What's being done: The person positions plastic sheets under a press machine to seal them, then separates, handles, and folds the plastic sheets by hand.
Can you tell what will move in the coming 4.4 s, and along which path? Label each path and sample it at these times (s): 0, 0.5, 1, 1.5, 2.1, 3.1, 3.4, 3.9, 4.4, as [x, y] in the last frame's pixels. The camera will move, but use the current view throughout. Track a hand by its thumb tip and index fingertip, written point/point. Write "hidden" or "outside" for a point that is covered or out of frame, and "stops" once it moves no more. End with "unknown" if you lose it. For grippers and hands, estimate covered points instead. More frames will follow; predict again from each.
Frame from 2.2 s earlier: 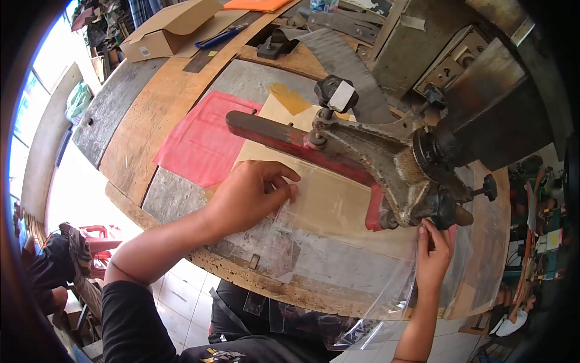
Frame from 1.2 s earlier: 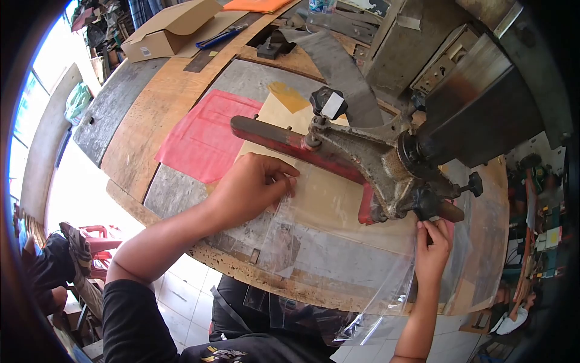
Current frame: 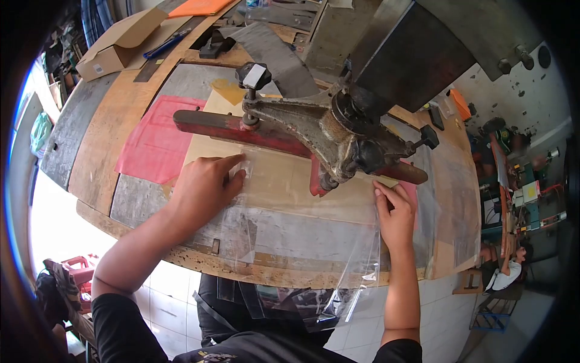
clear plastic sheet: [306, 238] [303, 237] [303, 237] [304, 241] [299, 264] [306, 273] stops
left hand: [240, 175]/[243, 156] [239, 174]/[240, 156] [239, 175]/[240, 158] [239, 176]/[240, 159] [219, 218]/[224, 202] [190, 225]/[190, 220] [190, 225]/[190, 219] [187, 227]/[184, 216] [183, 229]/[187, 221]
right hand: [379, 193]/[377, 181] [379, 192]/[376, 181] [379, 191]/[377, 182] [380, 192]/[378, 182] [384, 232]/[384, 217] [394, 248]/[395, 239] stops

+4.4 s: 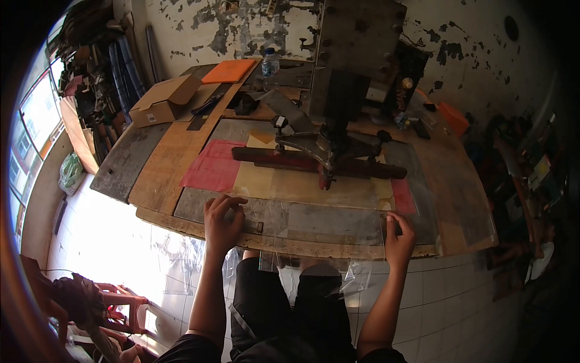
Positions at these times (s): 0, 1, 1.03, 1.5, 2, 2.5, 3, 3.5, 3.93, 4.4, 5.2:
left hand: [239, 209]/[242, 203] [244, 210]/[244, 204] [244, 210]/[243, 204] [243, 209]/[243, 201] [243, 209]/[242, 202] [240, 212]/[240, 205] [247, 209]/[242, 201] [269, 209]/[263, 193] [262, 212]/[262, 209] stops

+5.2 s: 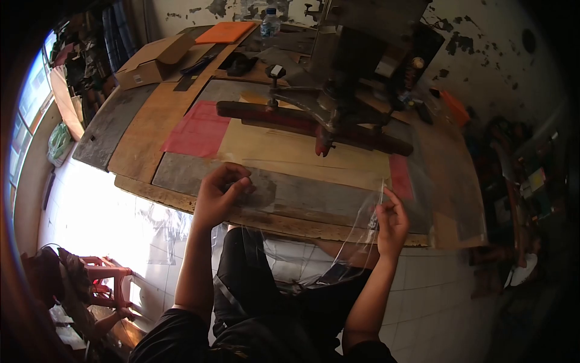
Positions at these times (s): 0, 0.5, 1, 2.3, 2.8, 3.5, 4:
clear plastic sheet: [311, 225] [310, 226] [301, 218] [421, 271] [418, 281] [345, 292] [334, 292]
left hand: [247, 181]/[245, 175] [245, 179]/[245, 174] [241, 172]/[242, 166] [339, 270]/[353, 241] [355, 261]/[357, 247] [246, 192]/[249, 245] [270, 264]/[290, 282]
right hand: [378, 206]/[385, 190] [380, 207]/[385, 192] [372, 220]/[366, 204] [502, 264]/[514, 262] [491, 268]/[503, 259] [452, 313]/[470, 252] [419, 304]/[442, 268]

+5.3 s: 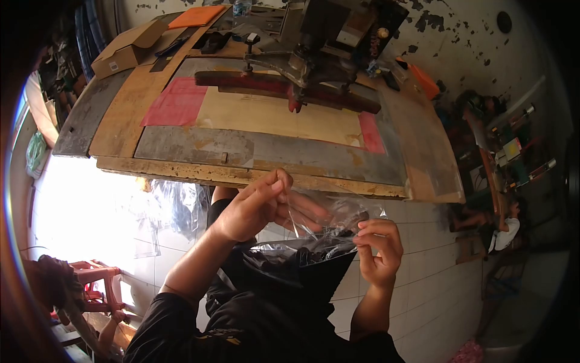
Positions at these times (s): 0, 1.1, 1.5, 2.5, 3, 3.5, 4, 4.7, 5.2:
clear plastic sheet: [317, 227] [308, 235] [316, 240] [306, 238] [309, 236] [319, 235] [307, 219] [305, 206] [275, 245]
left hand: [277, 178]/[287, 189] [318, 241]/[323, 238] [315, 233]/[320, 231] [307, 226]/[305, 212] [300, 232]/[299, 203] [276, 235]/[270, 224] [241, 209]/[230, 199] [244, 172]/[237, 147] [287, 183]/[292, 147]
right hand: [354, 238]/[357, 237] [317, 249]/[326, 215] [316, 245]/[327, 212] [317, 221]/[320, 210] [333, 215]/[337, 209] [369, 208]/[371, 204] [390, 191]/[388, 189] [398, 177]/[395, 173] [332, 249]/[332, 209]

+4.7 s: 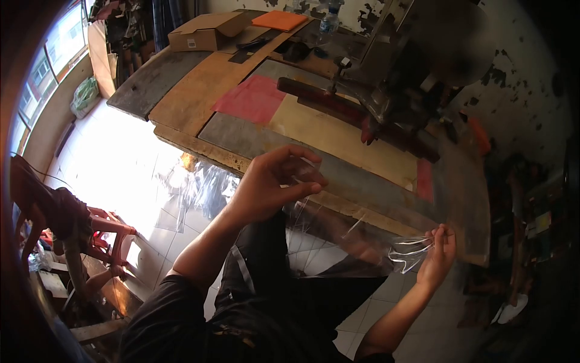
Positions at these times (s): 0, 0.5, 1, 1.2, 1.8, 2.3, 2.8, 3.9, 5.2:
clear plastic sheet: [358, 234] [327, 263] [358, 263] [364, 258] [333, 242] [347, 237] [337, 250] [347, 210] [350, 211]
left hand: [318, 189]/[316, 163] [359, 210]/[371, 179] [353, 233]/[359, 208] [322, 267]/[325, 244] [323, 249]/[325, 243] [322, 267]/[325, 231] [313, 225]/[324, 216] [355, 176]/[357, 163] [352, 175]/[353, 173]
right hand: [441, 228]/[439, 224] [374, 279]/[383, 243] [391, 254]/[396, 246] [381, 251]/[384, 246] [354, 246]/[354, 241] [384, 238]/[383, 234] [370, 270]/[373, 264] [380, 184]/[381, 176] [381, 188]/[379, 185]

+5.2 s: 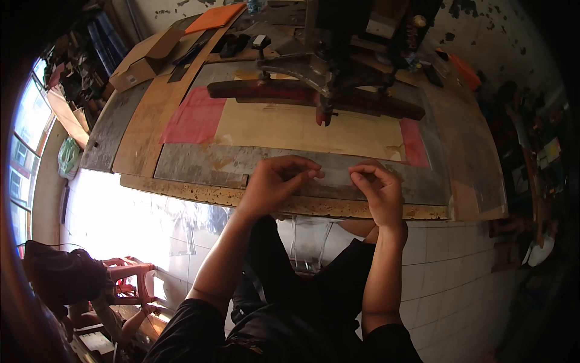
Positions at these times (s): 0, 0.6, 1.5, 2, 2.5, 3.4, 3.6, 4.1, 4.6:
clear plastic sheet: [322, 213] [320, 215] [320, 216] [316, 192] [312, 174] [312, 172] [309, 173] [311, 177] [308, 183]
left hand: [312, 172]/[314, 167] [314, 173]/[315, 158] [313, 171]/[312, 157] [311, 131]/[308, 122] [305, 135]/[308, 128] [297, 146]/[312, 128] [296, 147]/[315, 127] [290, 150]/[306, 130] [304, 159]/[305, 130]
right hand: [354, 176]/[351, 172] [354, 174]/[355, 161] [354, 173]/[354, 164] [346, 132]/[346, 129] [345, 134]/[335, 126] [341, 147]/[329, 129] [340, 148]/[328, 129] [349, 156]/[341, 134] [335, 156]/[337, 130]

